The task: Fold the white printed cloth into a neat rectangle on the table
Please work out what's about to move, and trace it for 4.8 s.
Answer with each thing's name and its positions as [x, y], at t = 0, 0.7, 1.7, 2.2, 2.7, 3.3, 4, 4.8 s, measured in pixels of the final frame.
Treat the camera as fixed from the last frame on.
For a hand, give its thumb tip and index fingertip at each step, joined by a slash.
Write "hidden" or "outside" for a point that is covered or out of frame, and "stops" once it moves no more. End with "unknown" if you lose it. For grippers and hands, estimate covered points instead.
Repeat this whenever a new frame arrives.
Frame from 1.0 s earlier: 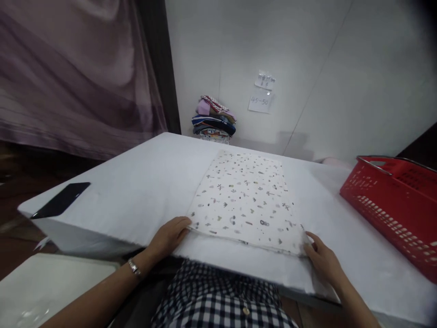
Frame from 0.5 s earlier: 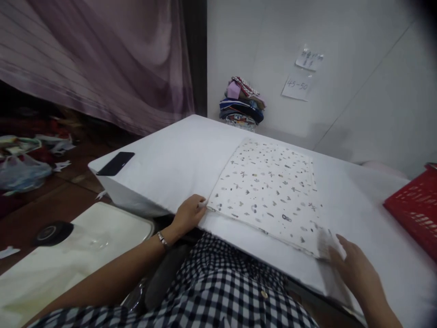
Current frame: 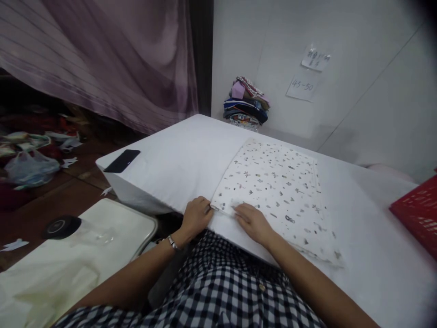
white printed cloth: [274, 190] [273, 186] [269, 183] stops
left hand: [211, 209]/[211, 210] [206, 208]/[206, 210] [205, 201]/[206, 196] [206, 199]/[206, 195] [207, 198]/[208, 193] [206, 199]/[205, 193] [207, 200]/[208, 195] [204, 203]/[210, 201]
right hand: [238, 217]/[232, 212] [216, 210]/[212, 207] [252, 222]/[247, 223] [323, 251]/[317, 247] [327, 246]/[328, 248] [329, 249]/[333, 258] [331, 249]/[322, 247] [332, 263]/[326, 245]

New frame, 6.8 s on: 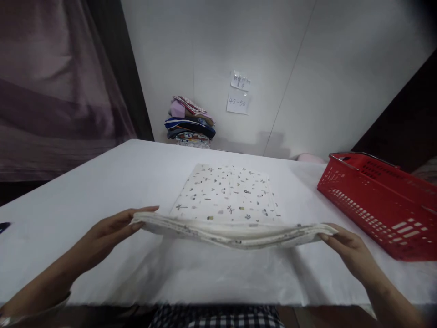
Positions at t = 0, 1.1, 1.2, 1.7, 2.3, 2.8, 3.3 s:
white printed cloth: [229, 210] [229, 190] [229, 191] [230, 192] stops
left hand: [142, 223]/[155, 211] [197, 158]/[196, 162] [198, 159]/[197, 163] [199, 162]/[197, 163] [226, 171]/[227, 169] [227, 167]/[227, 168] [226, 165]/[225, 168]
right hand: [319, 236]/[312, 228] [265, 168]/[266, 173] [264, 169]/[265, 173] [262, 170]/[264, 168] [242, 172]/[241, 170] [242, 169]/[241, 171] [242, 168]/[243, 170]

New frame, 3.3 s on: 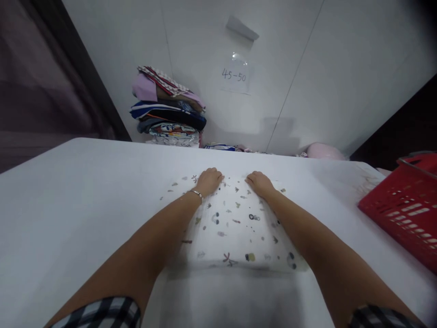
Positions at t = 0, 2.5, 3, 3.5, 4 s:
white printed cloth: [234, 219] [269, 292] [256, 274] [226, 281] [232, 310]
left hand: [222, 177]/[220, 180] [209, 252]/[196, 242] [196, 264]/[186, 270] [151, 313]/[137, 319] outside/[149, 288]

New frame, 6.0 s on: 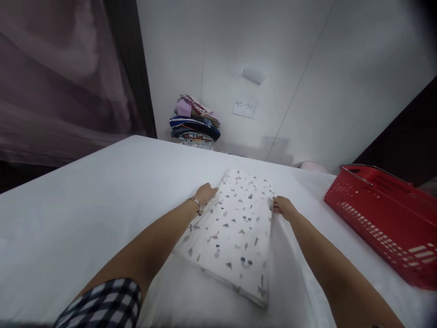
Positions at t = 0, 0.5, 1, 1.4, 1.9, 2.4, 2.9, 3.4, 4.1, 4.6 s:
white printed cloth: [236, 223] [239, 219] [230, 210] [233, 207] [236, 217] [237, 221] [236, 218] stops
left hand: [218, 189]/[212, 189] [231, 177]/[224, 177] [213, 172]/[210, 177] [200, 209]/[196, 209] [202, 251]/[195, 237] [194, 251]/[190, 259] [191, 255]/[191, 253] [191, 255]/[190, 253] [191, 259]/[195, 257] [186, 250]/[190, 248]

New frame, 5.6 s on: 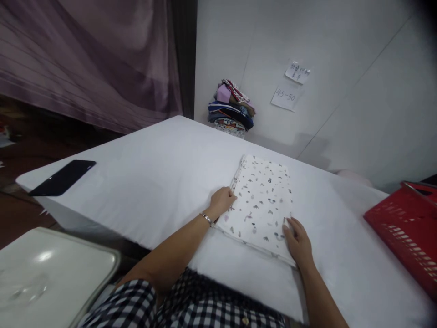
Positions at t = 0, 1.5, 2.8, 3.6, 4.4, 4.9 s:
left hand: [234, 197]/[231, 199] [235, 194]/[234, 197] [234, 194]/[230, 196] [231, 192]/[231, 193] [236, 194]/[232, 194] [229, 195]/[229, 188]
right hand: [285, 227]/[286, 220] [238, 193]/[240, 195] [238, 193]/[239, 196] [238, 194]/[239, 195] [236, 194]/[233, 196] [239, 198]/[234, 198]

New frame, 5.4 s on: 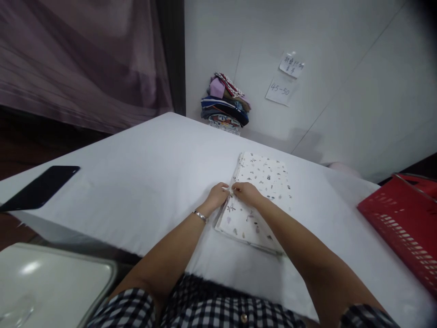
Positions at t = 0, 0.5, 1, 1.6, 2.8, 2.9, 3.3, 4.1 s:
right hand: [236, 191]/[231, 191] [235, 196]/[230, 196] [235, 199]/[230, 201] [235, 209]/[226, 207] [229, 207]/[228, 212] [228, 207]/[228, 211] [227, 203]/[222, 206] [243, 187]/[237, 187]

